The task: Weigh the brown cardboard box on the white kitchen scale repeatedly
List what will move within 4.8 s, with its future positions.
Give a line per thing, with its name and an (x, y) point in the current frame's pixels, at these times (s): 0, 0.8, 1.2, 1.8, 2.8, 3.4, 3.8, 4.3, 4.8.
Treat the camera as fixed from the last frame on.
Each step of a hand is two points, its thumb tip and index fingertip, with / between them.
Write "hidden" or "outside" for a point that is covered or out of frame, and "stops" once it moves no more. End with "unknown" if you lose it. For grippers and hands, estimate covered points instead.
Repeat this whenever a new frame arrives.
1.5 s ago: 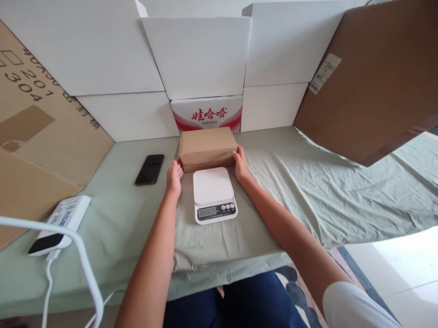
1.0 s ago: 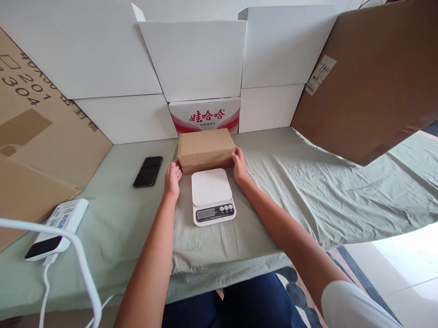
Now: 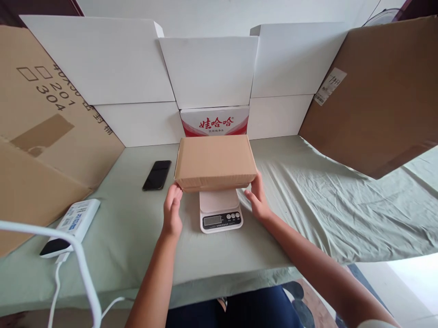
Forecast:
small brown cardboard box: (216, 163) (218, 179) (219, 179) (219, 179) (218, 179) (218, 145) (215, 155) stops
left hand: (177, 196)/(182, 179) (175, 212)/(180, 197) (172, 213)/(174, 194) (175, 211)/(179, 194) (171, 213)/(177, 195) (177, 172)/(185, 162) (177, 169)/(187, 164) (184, 170)/(186, 165) (185, 171)/(187, 165)
right hand: (247, 190)/(249, 166) (254, 197)/(253, 177) (256, 195)/(257, 176) (255, 194)/(253, 177) (255, 194)/(254, 176) (247, 162)/(249, 148) (238, 165)/(240, 154) (240, 164)/(243, 155) (241, 165)/(244, 154)

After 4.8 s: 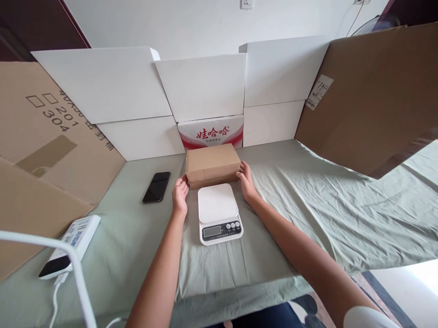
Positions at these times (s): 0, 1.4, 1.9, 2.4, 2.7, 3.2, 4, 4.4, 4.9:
small brown cardboard box: (213, 165) (217, 173) (215, 185) (217, 187) (217, 187) (218, 187) (218, 177) (211, 164) (211, 165)
left hand: (183, 182)/(185, 176) (176, 213)/(181, 196) (177, 227)/(181, 209) (178, 226)/(182, 208) (177, 227)/(181, 208) (171, 228)/(176, 208) (172, 216)/(179, 199) (180, 178)/(186, 176) (168, 179)/(178, 176)
right hand: (238, 173)/(241, 161) (247, 197)/(248, 178) (251, 201)/(248, 187) (254, 202)/(251, 189) (253, 202)/(251, 189) (256, 201)/(254, 186) (251, 192)/(249, 175) (234, 172)/(234, 162) (244, 171)/(246, 166)

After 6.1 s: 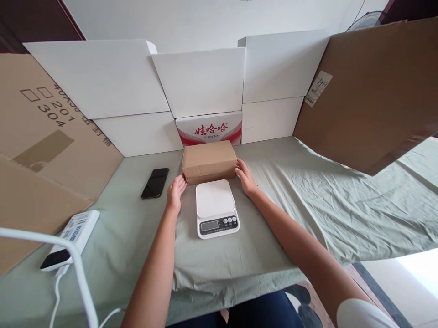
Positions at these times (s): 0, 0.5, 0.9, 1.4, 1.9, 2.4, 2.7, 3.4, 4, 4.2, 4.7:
small brown cardboard box: (209, 161) (209, 157) (214, 172) (214, 183) (214, 183) (214, 183) (214, 183) (210, 157) (211, 162) stops
left hand: (175, 175)/(184, 173) (172, 177)/(182, 170) (169, 206)/(178, 192) (171, 221)/(178, 206) (145, 226)/(136, 206) (160, 222)/(159, 202) (169, 221)/(172, 203) (179, 172)/(183, 168) (158, 176)/(164, 172) (158, 177)/(164, 171) (177, 174)/(185, 171)
right hand: (236, 168)/(233, 158) (239, 167)/(237, 155) (249, 191)/(247, 172) (252, 201)/(249, 182) (276, 186)/(273, 173) (263, 192)/(258, 178) (254, 197)/(250, 178) (236, 165)/(237, 152) (252, 164)/(257, 154) (256, 163)/(260, 154) (239, 168)/(242, 155)

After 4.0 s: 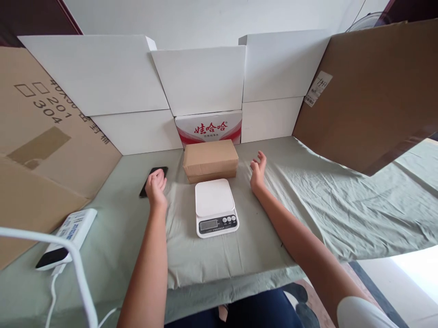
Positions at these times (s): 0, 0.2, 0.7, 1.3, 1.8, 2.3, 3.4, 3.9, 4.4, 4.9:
small brown cardboard box: (211, 160) (211, 160) (211, 161) (210, 156) (211, 180) (209, 182) (209, 182) (210, 182) (209, 182) (207, 155)
left hand: (156, 174)/(163, 170) (156, 175)/(163, 170) (176, 173)/(184, 169) (171, 178)/(178, 171) (164, 213)/(172, 200) (164, 217)/(171, 205) (160, 217)/(167, 201) (155, 218)/(162, 200) (160, 217)/(170, 205) (168, 176)/(175, 173)
right hand: (251, 163)/(256, 153) (255, 162)/(260, 153) (238, 167)/(242, 154) (235, 176)/(240, 155) (245, 200)/(246, 176) (245, 200)/(246, 177) (252, 193)/(251, 174) (261, 184)/(261, 170) (253, 190)/(249, 175) (234, 169)/(238, 153)

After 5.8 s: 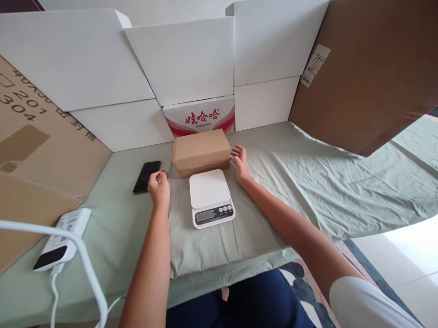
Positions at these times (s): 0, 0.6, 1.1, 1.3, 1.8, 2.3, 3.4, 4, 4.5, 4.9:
small brown cardboard box: (201, 153) (202, 152) (207, 166) (203, 170) (204, 172) (203, 172) (195, 142) (201, 152) stops
left hand: (164, 174)/(164, 172) (158, 167)/(175, 164) (142, 209)/(172, 187) (138, 216)/(168, 193) (139, 217)/(165, 197) (127, 220)/(147, 194) (151, 168)/(165, 159) (161, 168)/(170, 162) (150, 171)/(166, 162) (163, 168)/(175, 163)
right hand: (232, 159)/(235, 147) (227, 165)/(222, 144) (241, 183)/(240, 159) (239, 185)/(237, 163) (239, 185)/(239, 165) (259, 170)/(262, 153) (228, 153)/(229, 135) (233, 151)/(233, 142) (233, 152)/(233, 141) (229, 154)/(225, 144)

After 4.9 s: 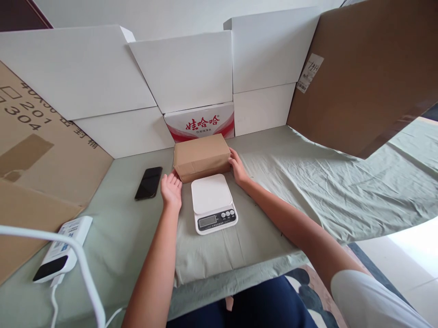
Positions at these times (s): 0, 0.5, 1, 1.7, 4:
small brown cardboard box: (202, 158) (200, 163) (205, 177) stops
left hand: (165, 174)/(177, 169) (159, 203)/(166, 187) (162, 216)/(168, 200) (147, 221)/(156, 200) (156, 173)/(160, 169)
right hand: (229, 159)/(226, 149) (240, 169)/(235, 154) (245, 182)/(240, 169) (258, 172)/(256, 158) (237, 153)/(234, 147)

